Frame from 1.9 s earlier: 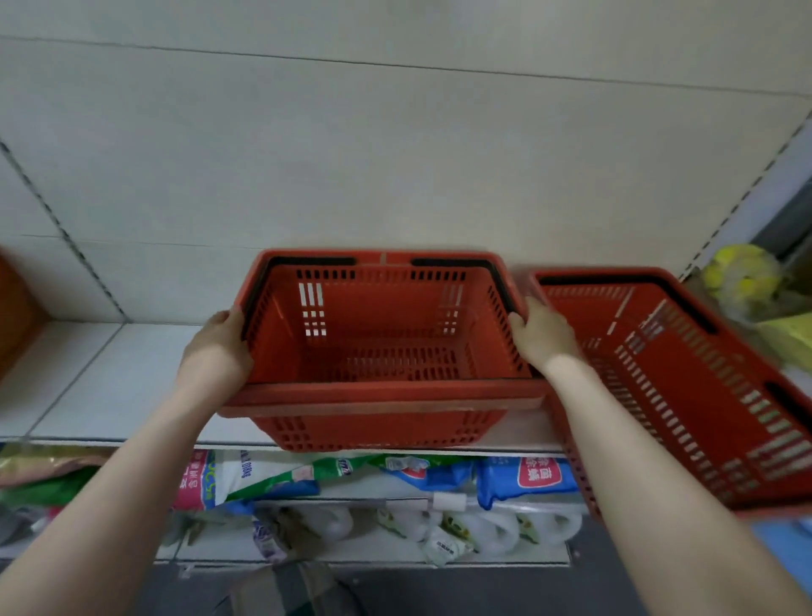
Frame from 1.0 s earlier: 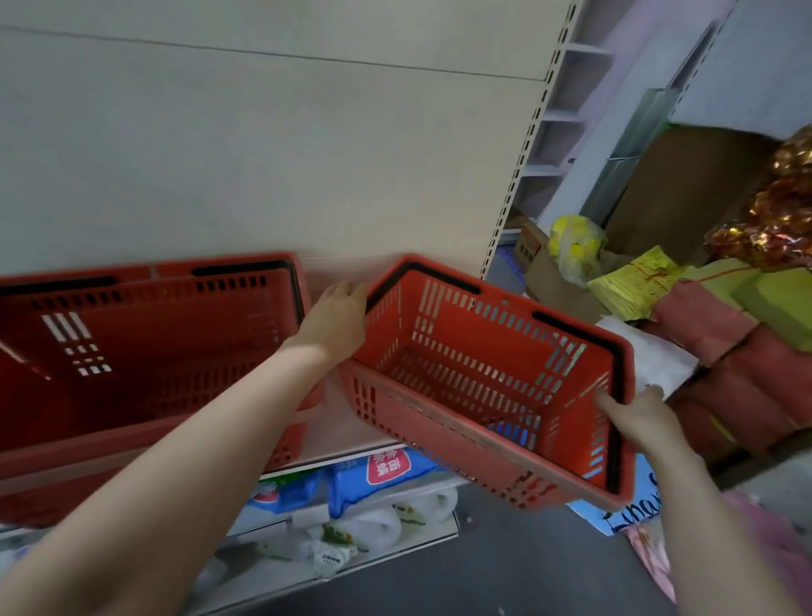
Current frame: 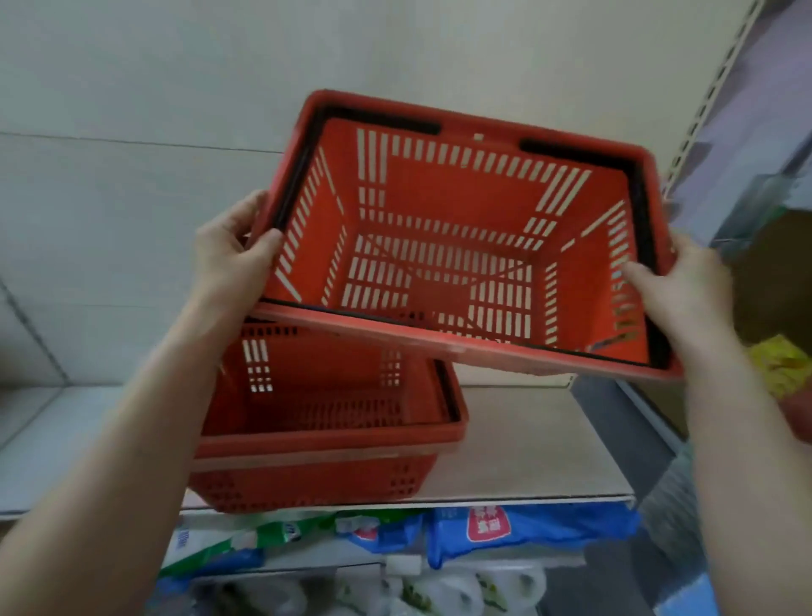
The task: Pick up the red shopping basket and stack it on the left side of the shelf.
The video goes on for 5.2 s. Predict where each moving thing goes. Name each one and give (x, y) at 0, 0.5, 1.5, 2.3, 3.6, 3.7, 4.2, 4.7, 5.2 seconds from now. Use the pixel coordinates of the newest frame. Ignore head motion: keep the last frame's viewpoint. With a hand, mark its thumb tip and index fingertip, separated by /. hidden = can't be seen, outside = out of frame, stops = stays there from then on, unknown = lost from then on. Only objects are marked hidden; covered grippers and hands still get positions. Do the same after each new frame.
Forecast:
nested red shopping baskets: (324, 419) (324, 419) (307, 461) outside hidden hidden hidden outside outside
red shopping basket: (457, 241) (288, 313) (317, 377) (208, 484) hidden hidden outside outside outside
left hand: (274, 237)/(295, 194) (88, 302)/(98, 261) (159, 367)/(175, 354) outside unknown
right hand: (625, 268)/(644, 246) (443, 295)/(442, 284) (435, 361)/(435, 350) (361, 435)/(356, 404) outside outside outside outside outside

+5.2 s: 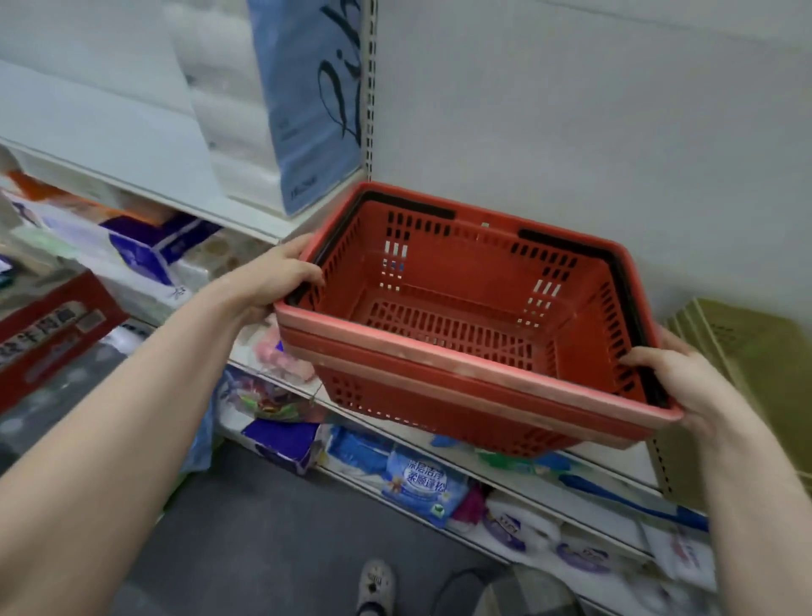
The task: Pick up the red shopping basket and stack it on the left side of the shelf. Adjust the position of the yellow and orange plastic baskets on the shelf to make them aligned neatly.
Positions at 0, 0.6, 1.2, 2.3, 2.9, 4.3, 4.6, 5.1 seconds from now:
nested red shopping baskets: (450, 400) (442, 350) (422, 329) (439, 320) stops
red shopping basket: (469, 311) (456, 240) (451, 211) outside stops
stack of yellow plastic baskets: (749, 394) (749, 394) (749, 394) (744, 434) (685, 356) (704, 363) stops
left hand: (323, 287)/(344, 246) (419, 277)/(404, 263) (419, 261)/(389, 260) (711, 379)/(669, 369) (662, 324)/(612, 318) outside outside outside
right hand: (621, 360)/(613, 327) (585, 302)/(583, 277) (627, 283)/(611, 295) outside (791, 393)/(772, 363) outside outside outside

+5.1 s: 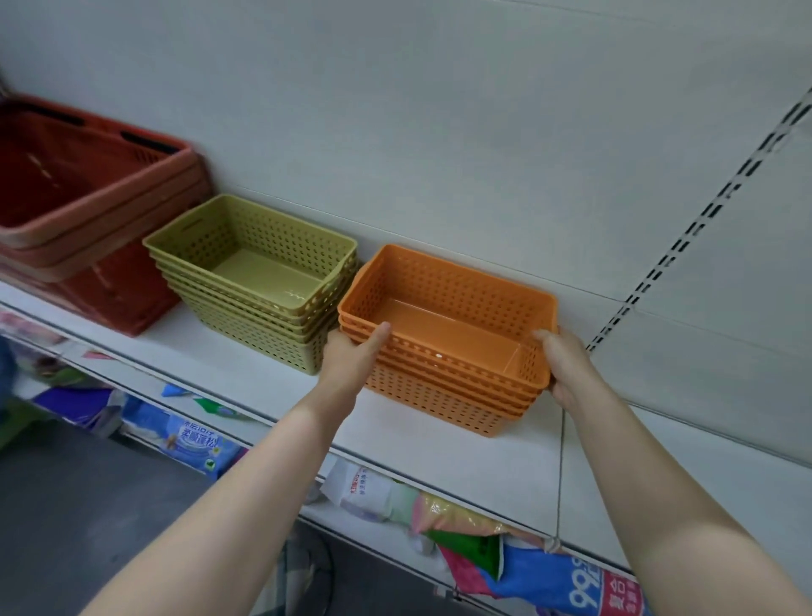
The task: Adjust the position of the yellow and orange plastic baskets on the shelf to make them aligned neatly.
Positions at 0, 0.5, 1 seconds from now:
left hand: (386, 324)/(374, 331) (388, 324)/(371, 327) (256, 330)/(227, 329)
right hand: (529, 334)/(521, 324) (532, 332)/(537, 320) (316, 336)/(328, 293)

